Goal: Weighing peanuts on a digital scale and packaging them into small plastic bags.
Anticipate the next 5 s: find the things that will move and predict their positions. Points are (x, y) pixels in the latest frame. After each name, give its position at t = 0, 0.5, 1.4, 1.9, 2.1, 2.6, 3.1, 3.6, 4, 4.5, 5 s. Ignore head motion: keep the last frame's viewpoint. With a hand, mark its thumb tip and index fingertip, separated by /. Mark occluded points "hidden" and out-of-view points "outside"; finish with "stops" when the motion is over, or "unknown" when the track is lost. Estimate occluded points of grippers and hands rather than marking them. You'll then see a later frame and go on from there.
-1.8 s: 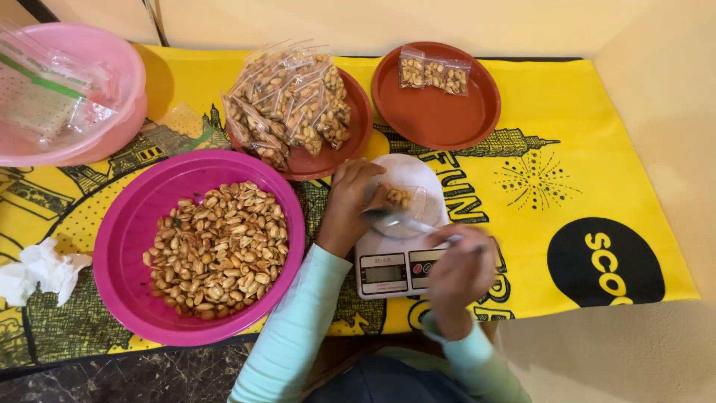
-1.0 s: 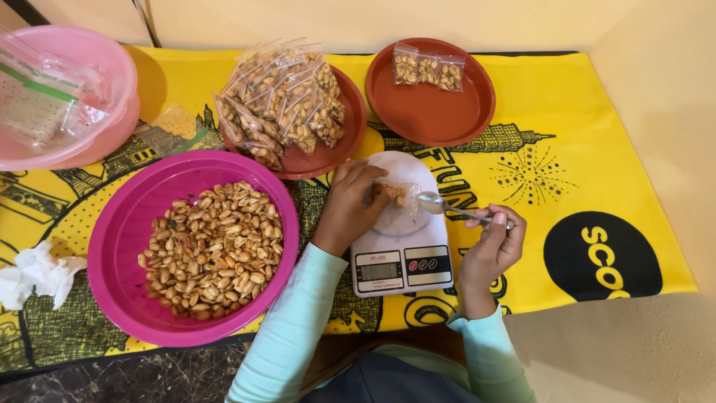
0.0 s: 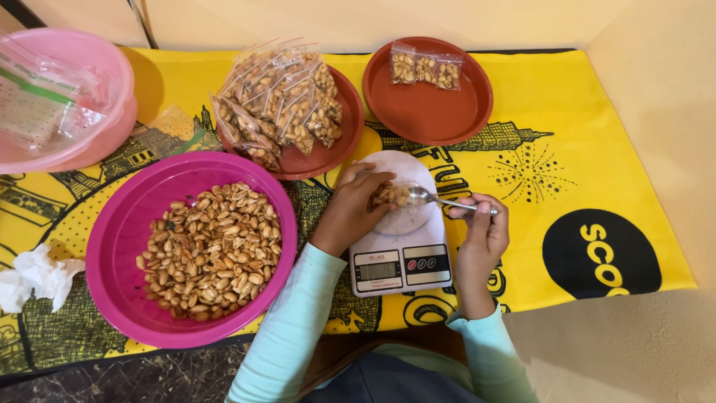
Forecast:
metal spoon: (446, 203) (441, 204) (444, 202) (447, 204) (452, 204) (460, 204) (467, 203) (470, 202) (470, 202) (472, 204) (290, 271)
left hand: (392, 208)/(393, 176) (392, 208)/(393, 176) (390, 208)/(393, 177) (391, 205)/(393, 178) (391, 204)/(393, 177) (392, 204)/(392, 176) (391, 204)/(391, 178) (382, 186)/(378, 168) stops
right hand: (489, 205)/(474, 196) (485, 203)/(472, 194) (488, 200)/(474, 192) (491, 201)/(478, 194) (496, 202)/(483, 195) (505, 203)/(492, 197) (515, 207)/(503, 200) (518, 207)/(507, 202) (517, 208)/(507, 202) (521, 214)/(511, 208) (338, 286)/(318, 280)

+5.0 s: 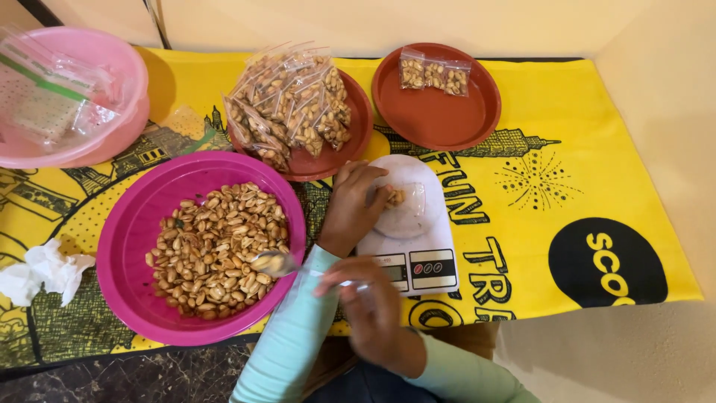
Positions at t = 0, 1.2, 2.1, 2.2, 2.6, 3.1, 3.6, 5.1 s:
metal spoon: (300, 272) (462, 214) (436, 210) (438, 210) (445, 209) (461, 214) (465, 211) (308, 257)
right hand: (347, 288)/(327, 281) (504, 225)/(489, 216) (480, 220)/(463, 212) (484, 221)/(467, 212) (494, 217)/(479, 209) (507, 221)/(492, 213) (513, 222)/(500, 215) (358, 273)/(336, 268)

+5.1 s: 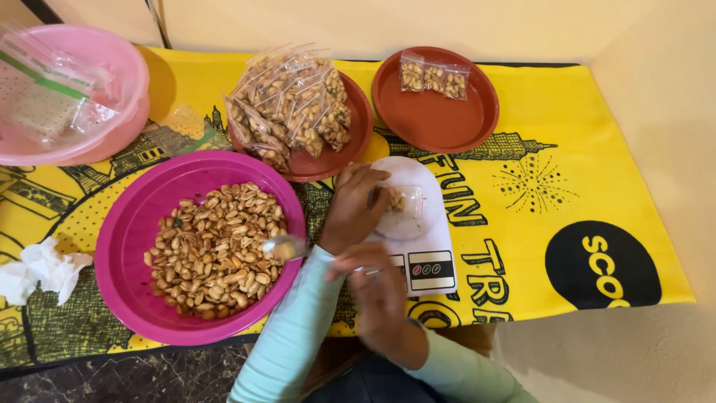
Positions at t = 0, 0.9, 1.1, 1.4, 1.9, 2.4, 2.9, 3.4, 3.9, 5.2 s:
metal spoon: (311, 256) (466, 216) (459, 215) (456, 215) (447, 214) (434, 214) (446, 213) (457, 213) (477, 215) (286, 264)
left hand: (387, 189)/(388, 176) (390, 196)/(391, 177) (392, 204)/(393, 178) (398, 215)/(400, 183) (399, 217)/(402, 186) (398, 216)/(402, 186) (396, 213)/(400, 186) (396, 212)/(399, 186) (393, 200)/(394, 177) (395, 197)/(392, 178)
right hand: (361, 272)/(338, 267) (505, 227)/(493, 219) (498, 227)/(486, 219) (498, 225)/(485, 215) (491, 221)/(477, 214) (477, 220)/(462, 212) (491, 218)/(477, 210) (502, 221)/(488, 213) (525, 226)/(513, 219) (312, 283)/(293, 275)

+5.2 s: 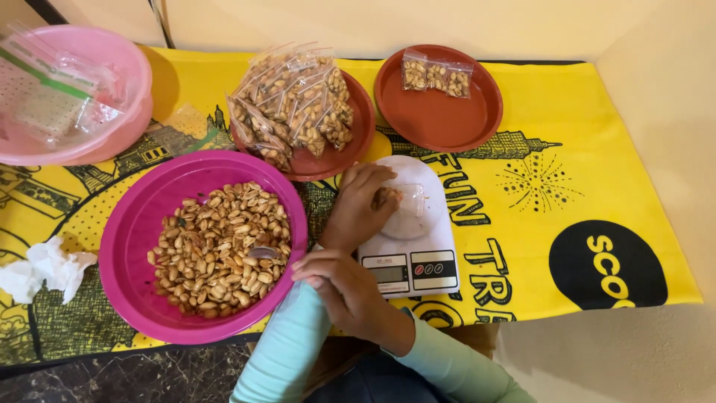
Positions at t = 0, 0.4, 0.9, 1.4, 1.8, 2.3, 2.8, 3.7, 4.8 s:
metal spoon: (289, 263) (464, 194) (463, 209) (447, 208) (435, 206) (436, 206) (437, 206) (463, 211) (478, 212)
left hand: (398, 196)/(395, 177) (385, 193)/(388, 174) (395, 211)/(399, 178) (397, 213)/(400, 177) (397, 214)/(400, 182) (396, 214)/(398, 181) (398, 215)/(401, 184) (396, 210)/(398, 186) (392, 186)/(388, 174)
right hand: (315, 282)/(296, 274) (507, 206)/(493, 198) (509, 215)/(494, 208) (491, 213)/(475, 208) (474, 212)/(460, 206) (477, 210)/(462, 205) (476, 209)/(462, 203) (510, 217)/(497, 211) (527, 228)/(515, 221)

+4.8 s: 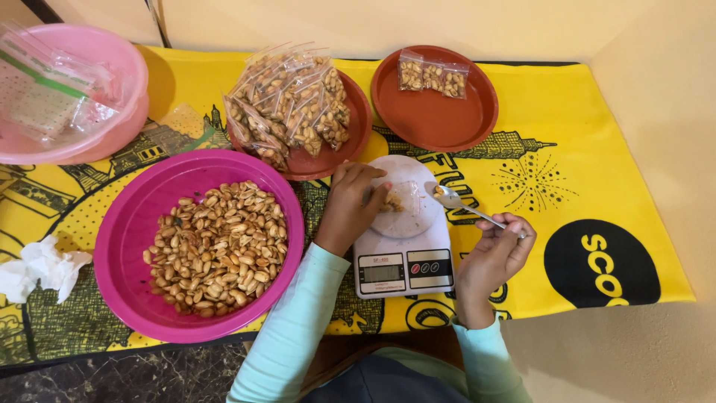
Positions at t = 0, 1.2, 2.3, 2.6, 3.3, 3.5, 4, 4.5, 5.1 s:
metal spoon: (473, 212) (250, 272) (239, 270) stops
small clear zip bag of peanuts: (401, 198) (395, 191) (377, 171) (377, 173) (378, 174) (376, 175) (372, 176) (368, 180) (387, 185)
left hand: (389, 185)/(384, 174) (395, 197)/(398, 178) (380, 176)/(369, 152) (385, 180)/(368, 150) (389, 179)/(372, 168) (389, 178)/(371, 166) (390, 180)/(368, 156) (381, 175)/(377, 165) (395, 185)/(389, 176)
right hand: (521, 226)/(510, 220) (283, 298)/(265, 292) (483, 209)/(503, 193) (508, 223)/(505, 206) (404, 245)/(401, 219) (466, 219)/(491, 197) (462, 206)/(477, 189) (431, 217)/(431, 183) (398, 196)/(398, 167)

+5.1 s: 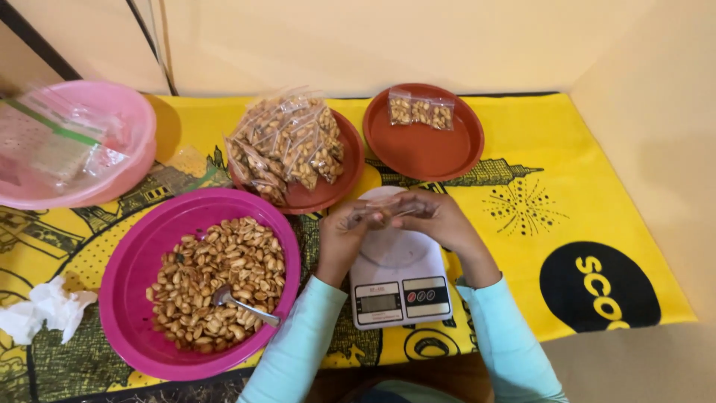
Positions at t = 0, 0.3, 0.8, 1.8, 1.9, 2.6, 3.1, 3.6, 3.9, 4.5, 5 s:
small clear zip bag of peanuts: (378, 214) (382, 209) (393, 189) stops
left hand: (386, 213)/(380, 205) (386, 206)/(385, 201) (386, 184)/(381, 179) (396, 199)/(387, 179) (391, 200)/(385, 177) (393, 197)/(384, 174) (389, 196)/(382, 178) (389, 198)/(381, 180) (389, 197)/(382, 181) (391, 199)/(383, 182) (396, 198)/(388, 181)
right hand: (388, 223)/(388, 197) (384, 201)/(386, 191) (399, 184)/(398, 178) (403, 197)/(402, 187) (398, 203)/(397, 192) (401, 193)/(396, 192) stops

